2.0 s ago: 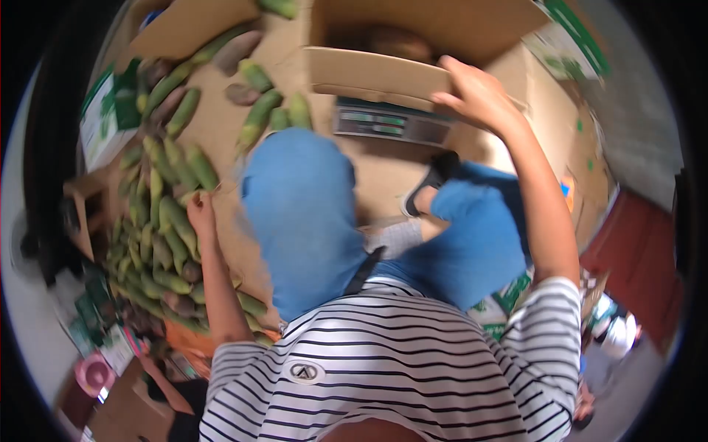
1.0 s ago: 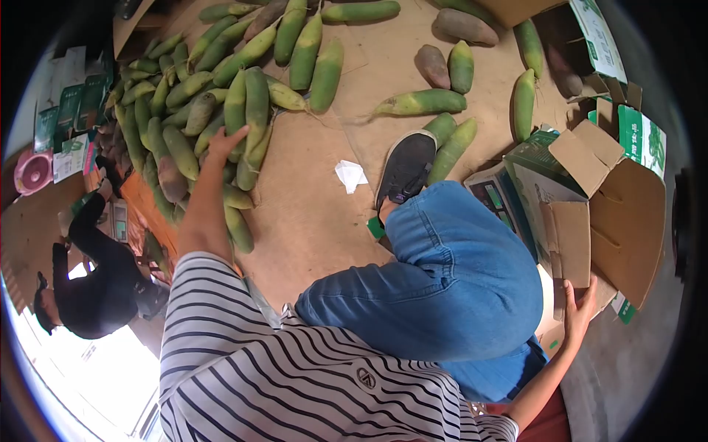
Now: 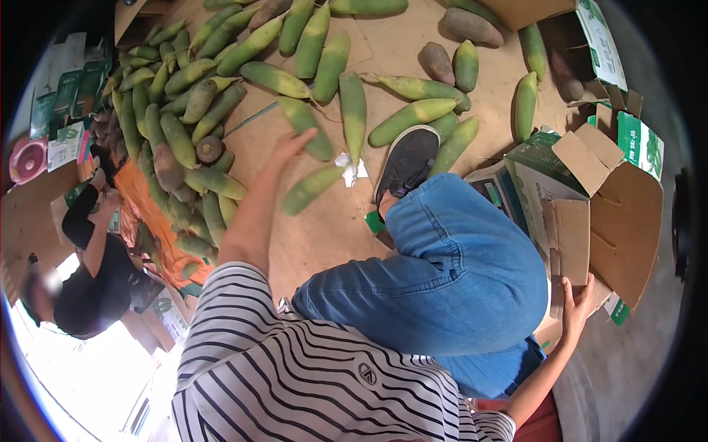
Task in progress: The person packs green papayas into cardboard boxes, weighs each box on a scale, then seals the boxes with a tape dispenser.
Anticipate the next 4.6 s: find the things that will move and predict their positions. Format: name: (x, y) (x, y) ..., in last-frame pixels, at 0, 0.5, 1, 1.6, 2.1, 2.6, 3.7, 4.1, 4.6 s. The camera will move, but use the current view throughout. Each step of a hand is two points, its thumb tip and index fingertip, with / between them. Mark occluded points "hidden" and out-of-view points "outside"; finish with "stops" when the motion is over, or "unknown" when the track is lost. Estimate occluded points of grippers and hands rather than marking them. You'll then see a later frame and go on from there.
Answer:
green and white cardboard box: (586, 221) (587, 217) (585, 218) (580, 213) (583, 212) (584, 215) (602, 237) (599, 248) (594, 258)
green papaya: (306, 127) (331, 146) (331, 146) (331, 146) (331, 146) (331, 146) (331, 146) hidden hidden
yellowish green papaya: (312, 188) (359, 231) (359, 231) (359, 231) (359, 231) (359, 231) hidden hidden hidden
pale green papaya: (218, 113) (218, 113) (248, 103) (427, 111) (427, 111) (427, 111) (434, 111) (405, 101) (632, 243)
green papaya: hidden hidden hidden hidden (254, 110) (327, 124) (600, 274) stops
left hand: (319, 133)/(309, 138) (211, 103)/(206, 79) (259, 115)/(251, 91) (268, 90)/(253, 76) (243, 121)/(236, 102) (339, 137)/(323, 132) (419, 123)/(427, 89) (405, 133)/(390, 115) (603, 269)/(640, 249)

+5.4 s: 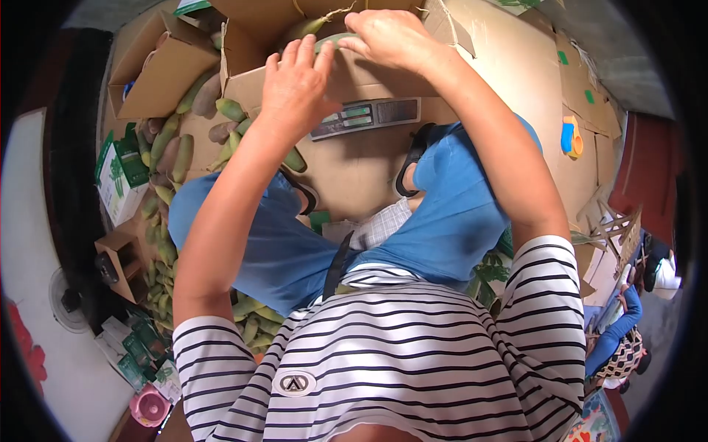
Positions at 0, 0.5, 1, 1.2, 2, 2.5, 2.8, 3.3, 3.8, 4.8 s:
green and white cardboard box: (332, 44) (331, 49) (321, 24) (334, 15) (440, 22) (572, 195) (580, 210) (596, 195) (596, 195) hidden
green and white cardboard box: outside outside outside outside outside outside outside outside outside (361, 7)
left hand: (330, 98)/(333, 40) (337, 87)/(365, 55) (329, 57)/(328, 54) (327, 51)/(329, 48) (417, 43)/(425, 36) (597, 177)/(602, 174) (510, 96)/(522, 91) (366, 102)/(364, 83) (372, 115)/(366, 96) (314, 69)/(292, 29)
right hand: (344, 44)/(360, 30) (362, 33)/(374, 28) outside outside outside (584, 226)/(582, 233) (585, 248)/(581, 253) (508, 159)/(509, 169) (452, 23)/(452, 32) outside

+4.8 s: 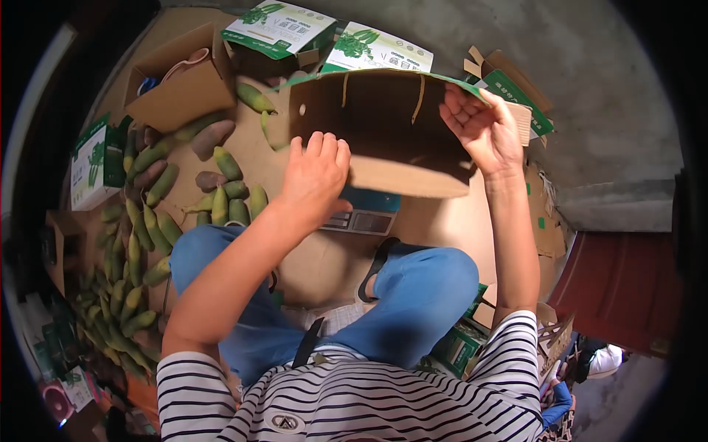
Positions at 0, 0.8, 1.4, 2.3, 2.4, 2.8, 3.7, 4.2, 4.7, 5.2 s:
green and white cardboard box: (387, 133) (368, 152) (368, 166) (364, 156) (368, 151) (353, 147) (350, 136) (351, 133) (352, 138) (368, 137)
green papaya: hidden hidden hidden hidden hidden hidden (214, 290) (213, 276) (190, 235) (313, 170)
left hand: (343, 190)/(344, 150) (353, 219)/(357, 193) (381, 231)/(364, 182) (372, 224)/(360, 189) (364, 218)/(360, 188) (340, 200)/(341, 175) (202, 266)/(197, 262) (230, 281)/(222, 290) (204, 264)/(191, 247) (318, 151)/(315, 118)
right hand: (486, 93)/(466, 84) (408, 135)/(436, 104) (426, 103)/(432, 98) (401, 169)/(412, 134) (401, 223)/(397, 177) (391, 206)/(383, 178) (369, 218)/(342, 166) (367, 216)/(334, 164) (365, 215)/(341, 162) (364, 216)/(335, 165)

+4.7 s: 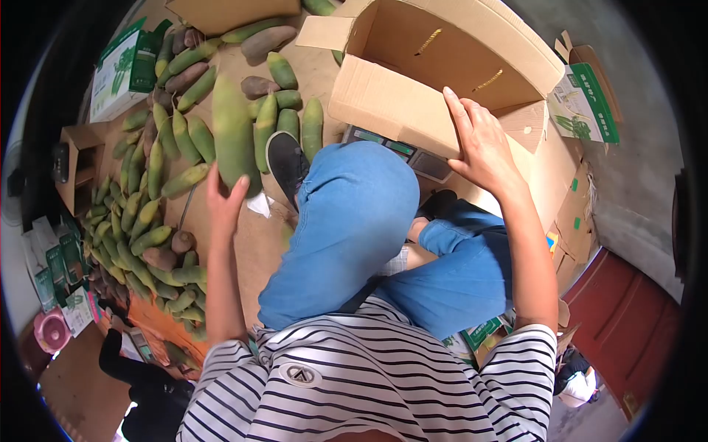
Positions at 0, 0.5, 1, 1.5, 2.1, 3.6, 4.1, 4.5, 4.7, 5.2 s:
green and white cardboard box: (442, 72) (448, 81) (411, 79) (415, 76) (424, 77) (437, 73) (427, 70) (420, 67) (419, 65) (427, 66)
long green papaya: (234, 156) (234, 156) (234, 156) (234, 156) (234, 156) (312, 50) hidden hidden hidden hidden
green papaya: (234, 138) (421, 88) hidden hidden hidden hidden hidden hidden hidden hidden
yellowish green papaya: (287, 243) (287, 243) (293, 244) (250, 190) (389, 85) hidden hidden hidden hidden hidden
left hand: (244, 177)/(230, 156) (430, 69)/(433, 33) (300, 246)/(282, 243) (258, 194)/(240, 186) (334, 53)/(323, 45) (283, 106)/(268, 68) (256, 150)/(247, 144) (269, 162)/(255, 156) (265, 168)/(253, 163) (244, 180)/(244, 169)
right hand: (454, 157)/(451, 90) (453, 158)/(443, 92) (451, 156)/(435, 89) (453, 155)/(436, 87) (452, 160)/(437, 91) (455, 155)/(442, 85) stops

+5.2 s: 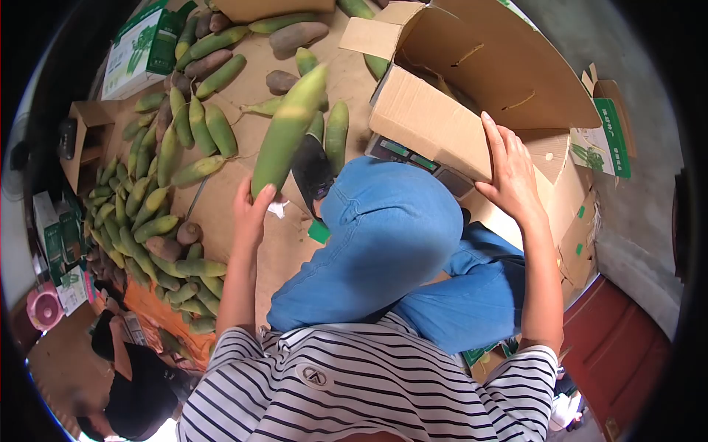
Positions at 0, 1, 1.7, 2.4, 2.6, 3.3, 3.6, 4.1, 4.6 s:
green and white cardboard box: (476, 94) (459, 89) (471, 102) (490, 114) (487, 115) (478, 116) (480, 121) (488, 124) (491, 126)
long green papaya: (288, 130) (449, 79) (449, 79) (449, 79) (449, 79) (449, 79) (449, 79) (449, 79) hidden
green papaya: (315, 126) (313, 126) (266, 161) (501, 69) (479, 106) stops
green papaya: (336, 136) (336, 136) (336, 136) (336, 136) (336, 136) (332, 140) (341, 135) outside (483, 87)
left hand: (271, 186)/(270, 172) (320, 139)/(304, 136) (274, 174)/(257, 170) (553, 88)/(532, 57) (525, 83)/(502, 69) (342, 158)/(324, 155) (343, 112)/(347, 122) (490, 88)/(462, 62) (470, 104)/(474, 78)

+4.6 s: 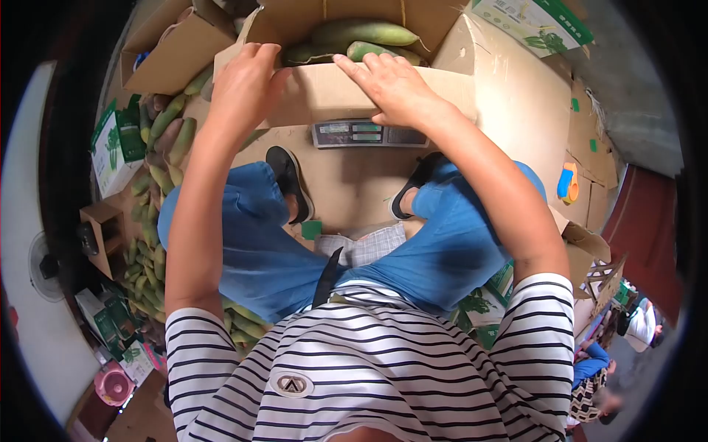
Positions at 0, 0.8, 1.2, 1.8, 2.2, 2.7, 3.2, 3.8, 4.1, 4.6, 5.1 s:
green and white cardboard box: (354, 61) (349, 62) (344, 67) (346, 30) (259, 67) (268, 64) (261, 70) (272, 53) (321, 42) (363, 42) (395, 35)
yellow-tipped green papaya: (197, 221) (197, 221) (197, 221) (197, 221) (197, 221) (197, 221) (193, 226) (191, 194) (190, 161) (367, 48) (367, 48)
left hand: (287, 64)/(280, 43) (320, 70)/(308, 50) (333, 72)/(316, 56) (346, 82)/(339, 49) (306, 33)/(296, 27) (214, 206)/(208, 204) (214, 214)/(212, 208) (211, 212)/(209, 204) (129, 205)/(133, 192) (155, 49)/(150, 24) (371, 127)/(388, 71)
right hand: (380, 108)/(341, 52) (370, 62)/(380, 52) (463, 23)/outside (472, 354)/(467, 244) (302, 70)/(303, 8) (382, 113)/(360, 55) (376, 113)/(353, 61) (370, 119)/(350, 54) (376, 119)/(359, 53) (381, 118)/(371, 55) (401, 62)/(410, 52)

